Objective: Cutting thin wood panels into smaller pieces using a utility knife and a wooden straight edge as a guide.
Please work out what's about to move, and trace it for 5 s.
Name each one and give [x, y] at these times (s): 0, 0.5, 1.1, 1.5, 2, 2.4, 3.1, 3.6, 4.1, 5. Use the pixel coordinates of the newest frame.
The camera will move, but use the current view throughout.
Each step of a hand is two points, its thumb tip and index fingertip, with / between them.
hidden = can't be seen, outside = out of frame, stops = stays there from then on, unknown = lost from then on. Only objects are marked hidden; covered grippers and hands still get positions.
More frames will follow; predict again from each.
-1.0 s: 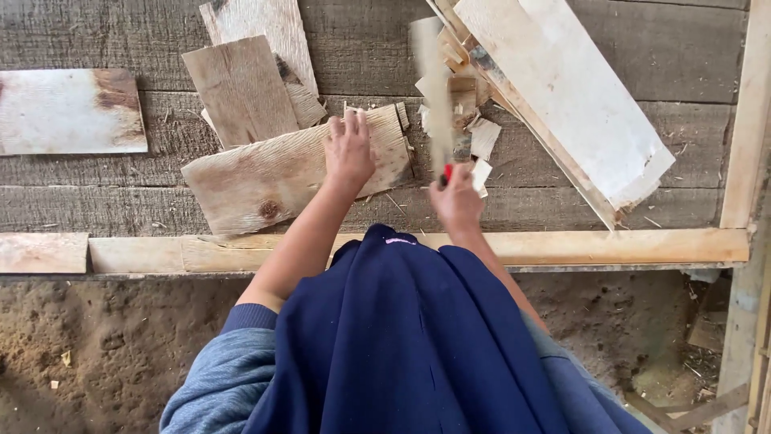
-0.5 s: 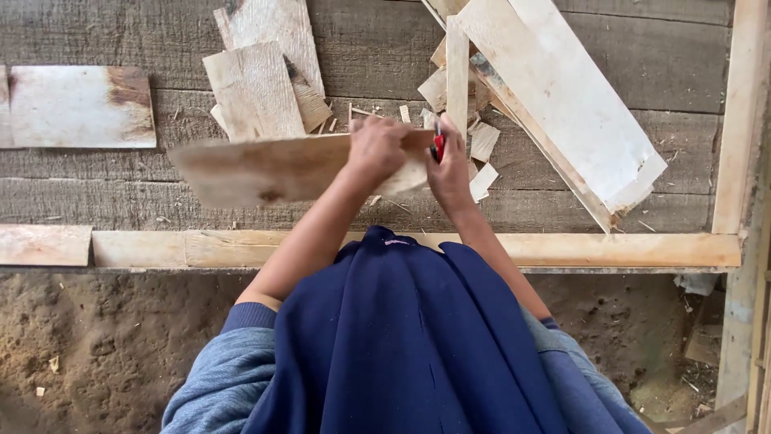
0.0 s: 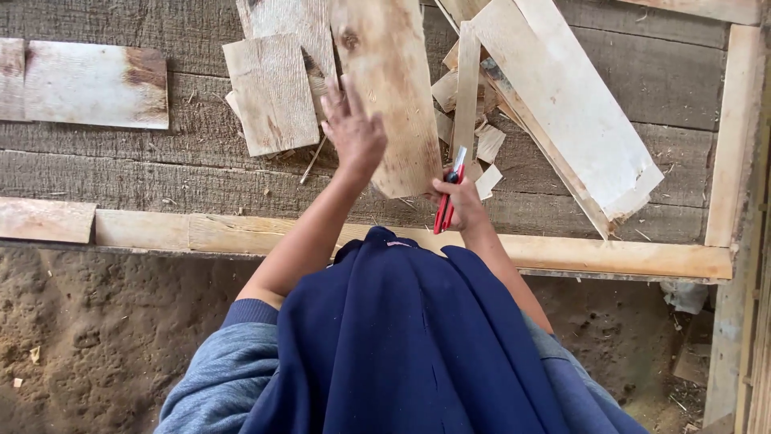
thin wood panel with a dark knot: [385, 90] [384, 120] [344, 159] [329, 164] stops
wooden straight edge: [465, 102] [461, 135] [445, 99] [392, 129] [387, 131] [390, 140] stops
red utility knife: [451, 193] [469, 169] [447, 186] [406, 207] [403, 207] [440, 193] [422, 196] [439, 177] [423, 168] [411, 159]
left hand: [375, 115]/[342, 74] [333, 107]/[350, 103] [350, 135]/[354, 116] [391, 169]/[390, 135] [397, 184]/[389, 134] [396, 185]/[388, 134] [395, 184]/[388, 134] [394, 194]/[388, 134] stops
right hand: [436, 181]/[444, 173] [458, 173]/[469, 162] [440, 187]/[458, 161] [401, 210]/[417, 176] [393, 213]/[412, 177] [423, 205]/[430, 194] [409, 206]/[409, 193] [425, 180]/[432, 170] [409, 179]/[422, 167] [390, 142]/[407, 139]

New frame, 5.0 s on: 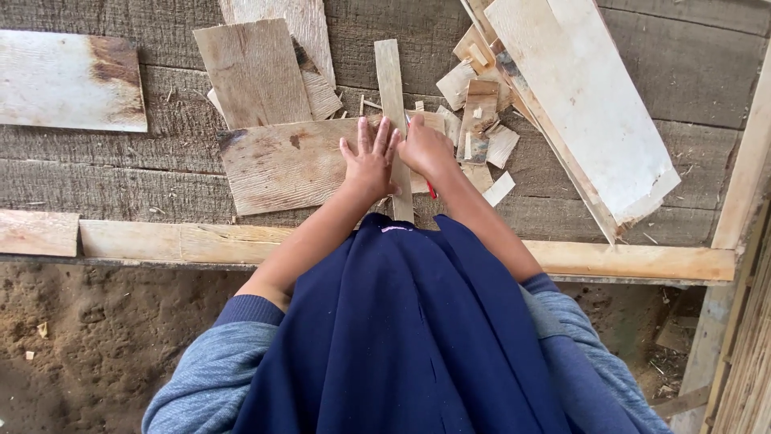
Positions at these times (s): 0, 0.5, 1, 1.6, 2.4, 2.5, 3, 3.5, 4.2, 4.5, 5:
red utility knife: [419, 154] [420, 185] [423, 218] [421, 175] [413, 173] [414, 180] [418, 200] [417, 211] [418, 221] [419, 223] [420, 204]
right hand: [398, 136]/[415, 133] [408, 174]/[419, 165] [414, 216]/[423, 209] [413, 167]/[424, 163] [399, 160]/[412, 152] [403, 166]/[414, 158] [404, 188]/[415, 179] [410, 203]/[418, 194] [413, 217]/[420, 211] [410, 229]/[421, 220] [411, 207]/[425, 202]

